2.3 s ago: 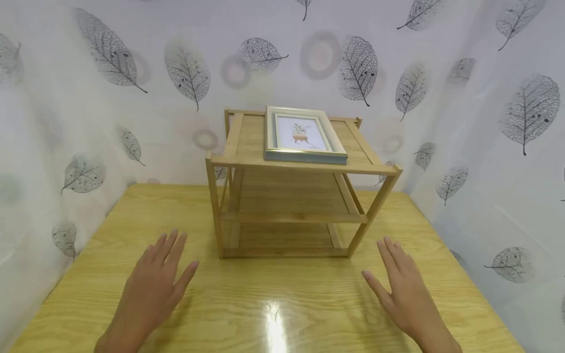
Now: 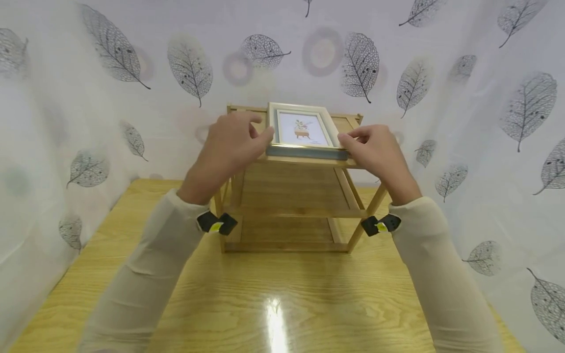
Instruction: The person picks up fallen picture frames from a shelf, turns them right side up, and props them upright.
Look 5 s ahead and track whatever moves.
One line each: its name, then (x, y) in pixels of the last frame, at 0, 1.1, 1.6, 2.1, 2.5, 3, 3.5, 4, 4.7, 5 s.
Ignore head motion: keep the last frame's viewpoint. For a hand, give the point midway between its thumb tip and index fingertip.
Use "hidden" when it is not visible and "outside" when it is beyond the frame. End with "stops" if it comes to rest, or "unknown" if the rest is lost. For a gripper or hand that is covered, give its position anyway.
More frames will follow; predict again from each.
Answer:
cream and blue picture frame with flower print: (303, 130) (304, 130) (303, 130) (305, 124) (306, 119) (308, 116) (310, 107) (312, 100) (313, 94) (313, 92)
left hand: (267, 128) (268, 140) (267, 139) (268, 135) (270, 131) (274, 130) (280, 119) (279, 114) stops
right hand: (340, 139) (336, 140) (335, 140) (338, 134) (339, 132) (341, 129) (341, 125) (342, 123) stops

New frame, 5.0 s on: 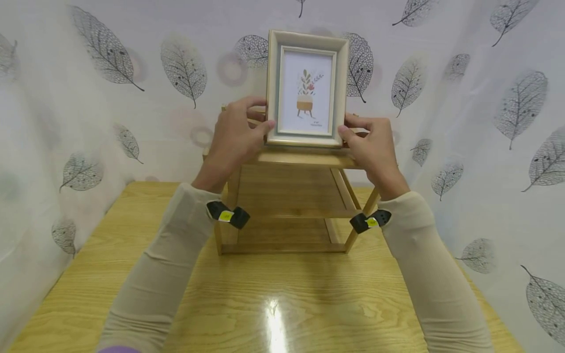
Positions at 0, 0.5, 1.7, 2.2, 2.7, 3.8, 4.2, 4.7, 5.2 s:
left hand: (271, 111) (271, 110) (270, 113) (271, 108) (271, 110) (275, 113) (277, 113) (280, 115) (282, 116)
right hand: (339, 120) (339, 121) (338, 125) (337, 125) (338, 127) (321, 132) (314, 130) (307, 129) (298, 131)

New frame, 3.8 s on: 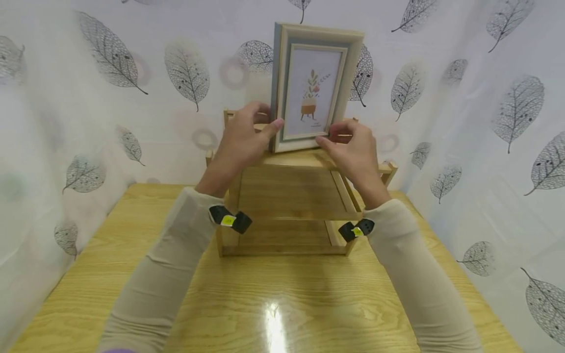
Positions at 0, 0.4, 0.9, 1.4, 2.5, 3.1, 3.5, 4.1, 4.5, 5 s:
cream and blue picture frame with flower print: (313, 89) (311, 89) (310, 90) (310, 90) (311, 89) (308, 90) (304, 90) stops
left hand: (278, 117) (280, 117) (283, 118) (285, 120) (291, 122) (294, 123) (294, 124) (303, 116) stops
right hand: (323, 135) (316, 133) (309, 132) (300, 134) (300, 134) (295, 136) (293, 136) (292, 143) (290, 142) (295, 143)

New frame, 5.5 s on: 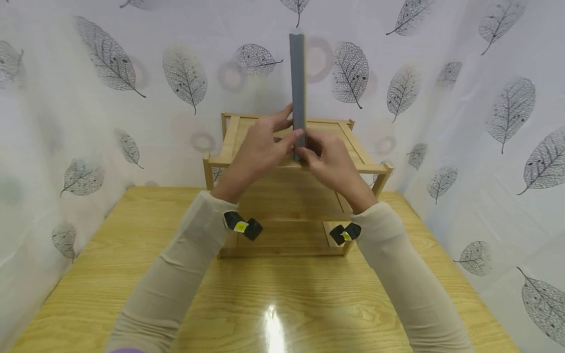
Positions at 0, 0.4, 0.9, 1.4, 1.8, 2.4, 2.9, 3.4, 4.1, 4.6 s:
left hand: (299, 116) (299, 116) (293, 117) (292, 117) (285, 117) (281, 116) (277, 115) (274, 116) (269, 117) (267, 114)

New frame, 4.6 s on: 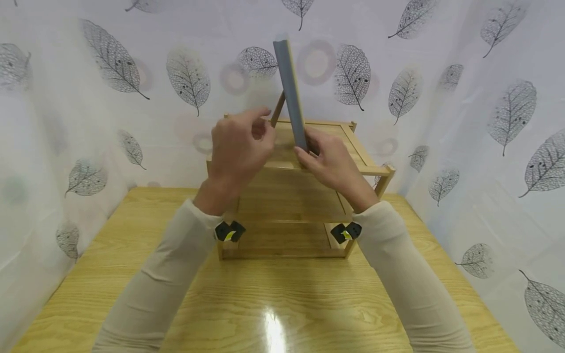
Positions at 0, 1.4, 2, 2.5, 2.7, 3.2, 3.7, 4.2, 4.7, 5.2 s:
cream and blue picture frame with flower print: (292, 98) (296, 96) (295, 97) (297, 96) (299, 97) (300, 98) (302, 97) (305, 97) (309, 97) (312, 96)
left hand: (270, 117) (303, 121) (294, 120) (289, 122) (289, 122) (284, 122) (283, 122) (276, 115) stops
right hand: (294, 146) (292, 143) (301, 138) (316, 136) (319, 135) (321, 142) (320, 139) (321, 144) (322, 145) (327, 146)

